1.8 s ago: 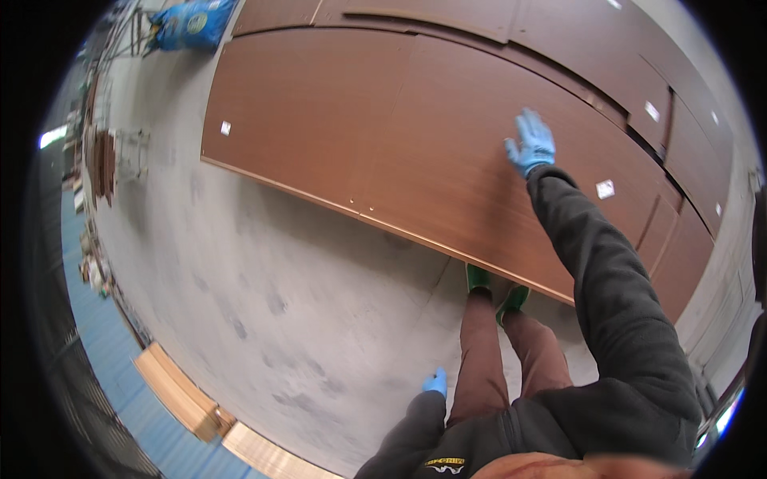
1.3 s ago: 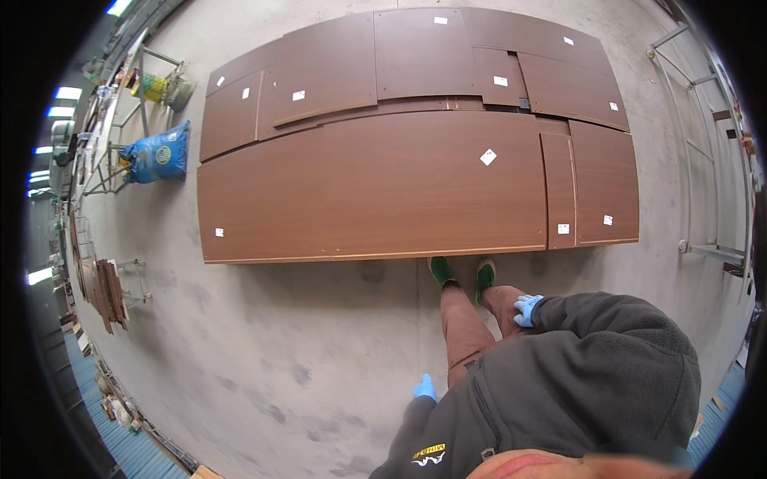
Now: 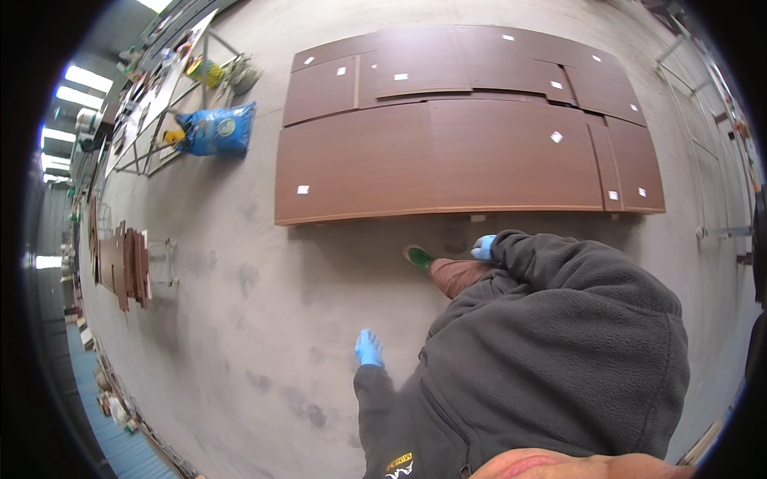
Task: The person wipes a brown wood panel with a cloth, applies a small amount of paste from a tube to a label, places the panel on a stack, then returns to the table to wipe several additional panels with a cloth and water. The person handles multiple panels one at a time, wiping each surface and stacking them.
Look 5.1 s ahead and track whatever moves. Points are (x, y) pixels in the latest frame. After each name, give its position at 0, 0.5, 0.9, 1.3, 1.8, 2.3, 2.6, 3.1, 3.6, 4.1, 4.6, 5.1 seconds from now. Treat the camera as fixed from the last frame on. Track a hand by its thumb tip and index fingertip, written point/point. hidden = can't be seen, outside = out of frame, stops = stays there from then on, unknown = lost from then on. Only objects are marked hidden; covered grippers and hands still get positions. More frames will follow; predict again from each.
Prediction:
left hand: (361, 329)/(368, 329) (321, 360)/(327, 364) (253, 339)/(258, 343) (194, 288)/(198, 289) (174, 267)/(174, 268) (142, 209)/(140, 212) (141, 196)/(145, 196) (148, 229)/(150, 229) (144, 230)/(146, 229) (131, 232)/(136, 231) (126, 256)/(129, 253) (122, 256)/(125, 258)
right hand: (472, 254)/(477, 253) (342, 228)/(352, 226) (263, 238)/(271, 237) (244, 220)/(253, 217) (177, 195)/(183, 193) (183, 184)/(189, 185) (181, 172)/(187, 172) (164, 161)/(169, 160) (135, 201)/(139, 200) (128, 224)/(134, 223) (123, 222)/(126, 221) (122, 221)/(125, 222)

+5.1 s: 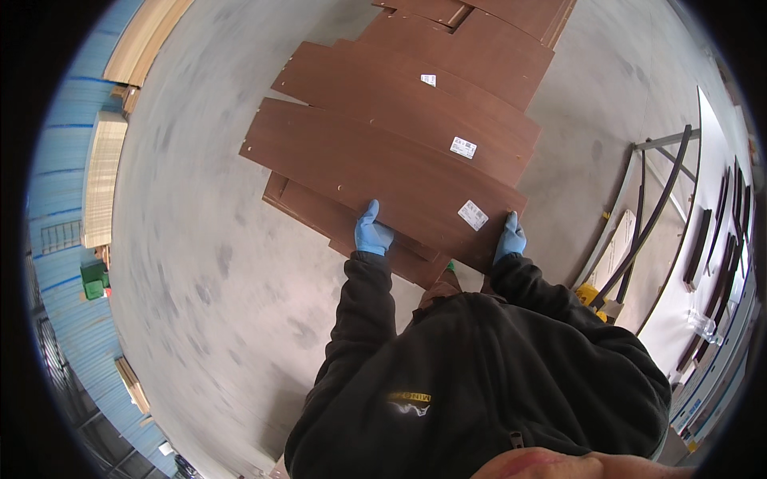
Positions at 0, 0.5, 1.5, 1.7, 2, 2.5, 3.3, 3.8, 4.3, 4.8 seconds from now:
long brown wood panel with white label: (383, 180) (403, 135) (399, 136) (400, 137) (446, 144) (560, 239) (588, 334) (591, 324) (586, 321) (606, 334)
long brown wood panel with white label: (407, 105) (426, 108) (424, 101) (417, 122) (439, 149) (552, 244) (608, 354) (606, 350) (600, 333) (613, 341)
beige wiping cloth: (612, 401) (612, 401) (612, 401) (612, 401) (612, 401) (612, 401) (612, 401) (612, 401) (639, 340) (648, 353)
short brown grooved board with label: (591, 408) (591, 408) (591, 408) (591, 408) (591, 408) (591, 408) (591, 408) (591, 408) (630, 362) (641, 364)
left hand: (375, 201)/(378, 192) (396, 156)/(409, 154) (363, 128)/(372, 128) (375, 139)/(382, 136) (454, 187)/(455, 173) (548, 292)/(554, 274) (578, 352)/(581, 348) (581, 336)/(581, 334) (582, 341)/(582, 334) (603, 351)/(604, 346)
right hand: (514, 211)/(502, 217) (505, 191)/(494, 205) (495, 188)/(492, 208) (509, 206)/(505, 227) (563, 261)/(543, 271) (556, 367)/(543, 361) (539, 409)/(533, 401) (551, 405)/(544, 403) (611, 359)/(631, 345) (626, 362)/(646, 352)

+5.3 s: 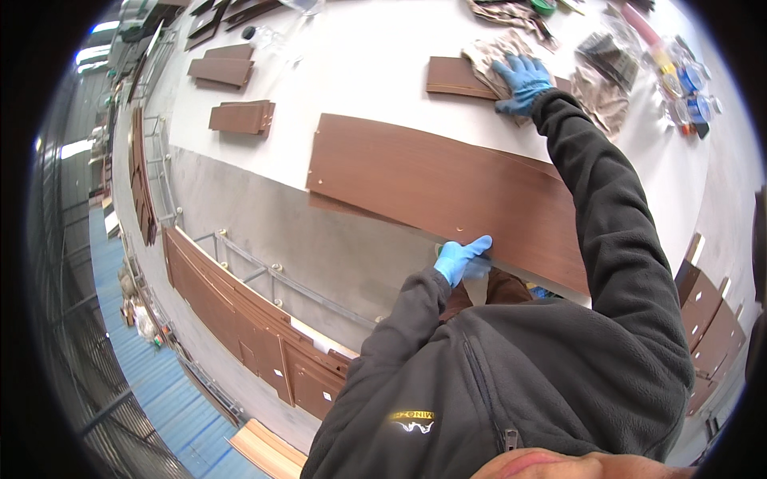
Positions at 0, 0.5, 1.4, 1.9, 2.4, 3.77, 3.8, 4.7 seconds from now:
long brown wood panel with white label: (461, 192) (439, 183) (411, 164) stops
long brown wood panel with white label: (449, 210) (435, 199) (321, 183) stops
beige wiping cloth: (497, 60) (427, 80) (393, 138) stops
short brown grooved board with label: (479, 79) (398, 76) (251, 133) (239, 127) (243, 126) (231, 79) (232, 79) (222, 88)
stack of short brown boards: (242, 117) (242, 117) (242, 117) (242, 117) (227, 119) (218, 72) (218, 72) (208, 75)
left hand: (485, 241)/(487, 252) (393, 142)/(412, 141) (230, 128)/(248, 125) (231, 133)/(246, 135) (240, 121)/(254, 120) (219, 96)/(233, 100) (219, 95)/(235, 99) (213, 88)/(228, 87)
right hand: (503, 105)/(496, 61) (432, 110)/(439, 68) (279, 120)/(287, 98) (241, 120)/(256, 105) (241, 119)/(264, 108) (254, 48)/(269, 43) (254, 51)/(269, 47) (262, 63)/(275, 57)

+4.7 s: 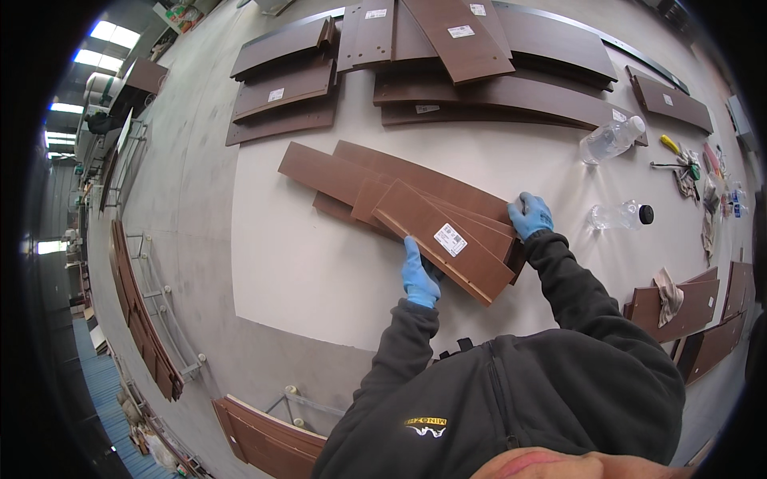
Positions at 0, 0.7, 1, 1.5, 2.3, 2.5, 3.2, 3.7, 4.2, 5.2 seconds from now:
beige wiping cloth: (668, 296) (668, 296) (668, 296) (668, 296) (668, 296) (668, 296) (666, 280) (677, 235) (649, 274) (536, 371)
short brown grooved board with label: (443, 242) (471, 204) (484, 152) (482, 146) (503, 135) stops
stack of short brown boards: (407, 210) (426, 173) (440, 152) (440, 148) (458, 137) (458, 137) hidden hidden hidden hidden
stack of narrow brown boards: (381, 192) (393, 162) (400, 158) (404, 155) (426, 153) stops
clear plastic bottle with black cap: (620, 217) (620, 217) (620, 217) (620, 217) (620, 217) (620, 217) (620, 217) (609, 166) (589, 161) (590, 162)
left hand: (408, 237)/(420, 233) (446, 190)/(456, 197) (470, 157)/(476, 162) (401, 169)/(412, 177) (319, 337)/(302, 345) (342, 331)/(323, 335) (622, 220)/(609, 182) (623, 164)/(608, 142) (599, 150)/(577, 119) (520, 337)/(504, 320)
right hand: (508, 203)/(521, 195) (518, 164)/(529, 168) (504, 178)/(506, 140) (511, 173)/(498, 134) (514, 286)/(524, 259) (573, 292)/(588, 274) (661, 289)/(673, 277) (677, 242)/(678, 242) (492, 378)/(484, 375) (548, 359)/(543, 349)

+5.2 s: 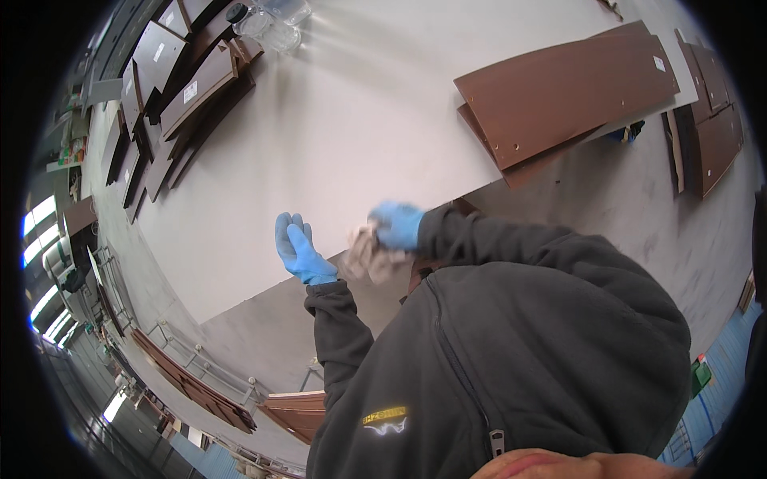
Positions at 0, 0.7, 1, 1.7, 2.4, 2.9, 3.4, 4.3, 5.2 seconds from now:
long brown wood panel with white label: (573, 96) (573, 96) (573, 96) (604, 83) (594, 85) (593, 78) (590, 78) (581, 88) (567, 98)
long brown wood panel with white label: (539, 162) (539, 162) (539, 162) (554, 154) stops
beige wiping cloth: (372, 251) (409, 205) (527, 106) (565, 78) (653, 61) (668, 60) (666, 73) (599, 78) (660, 108)
left hand: (291, 229)/(282, 220) (323, 226)/(310, 211) (411, 187)/(395, 169) (471, 129)/(444, 117) (489, 117)/(464, 94) (486, 118)/(457, 99) (485, 119)/(455, 99) (485, 121)/(462, 98) (457, 86)/(433, 104)
right hand: (381, 230)/(376, 222) (413, 179)/(405, 179) (526, 120)/(526, 97) (573, 90)/(577, 70) (630, 51)/(633, 37) (654, 46)/(660, 41) (651, 78)/(652, 73) (578, 113)/(575, 95) (650, 93)/(659, 108)

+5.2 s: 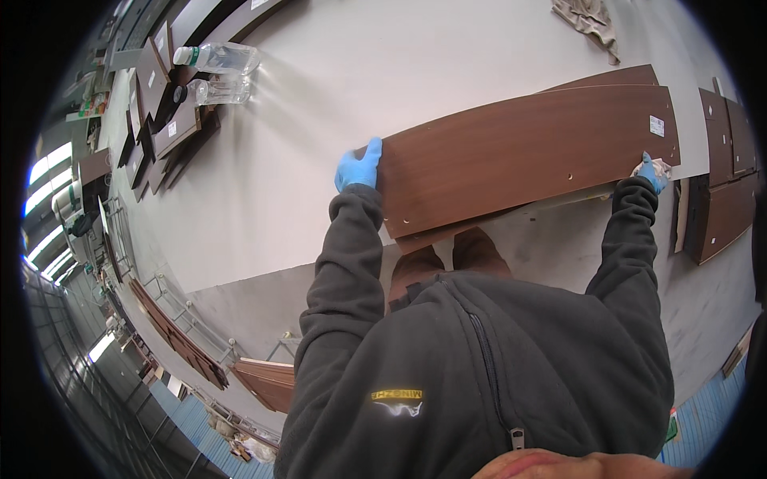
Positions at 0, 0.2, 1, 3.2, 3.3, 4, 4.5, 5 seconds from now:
long brown wood panel with white label: (533, 146) (531, 151) (507, 149) (466, 61) stops
long brown wood panel with white label: (587, 81) (587, 81) (587, 81) (518, 122) (510, 118) (448, 151) stops
beige wiping cloth: (654, 171) (653, 172) (612, 193) (608, 145) (607, 147) (481, 92) (482, 94) (482, 98)
clear plastic bottle with black cap: (216, 91) (216, 91) (216, 91) (216, 91) (216, 91) (217, 93) (221, 102) (215, 111)
left hand: (377, 143)/(359, 157) (364, 146)/(357, 154) (311, 138)/(318, 149) (375, 174)/(337, 164) (368, 166)/(327, 157) (225, 81)/(208, 82) (223, 93)/(208, 91) (316, 106)/(264, 105)
right hand: (646, 152)/(656, 170) (642, 153)/(646, 163) (635, 167)/(625, 156) (605, 158)/(610, 144) (609, 157)/(616, 148) (520, 83)/(502, 69) (524, 88)/(517, 80) (519, 96)/(508, 82)

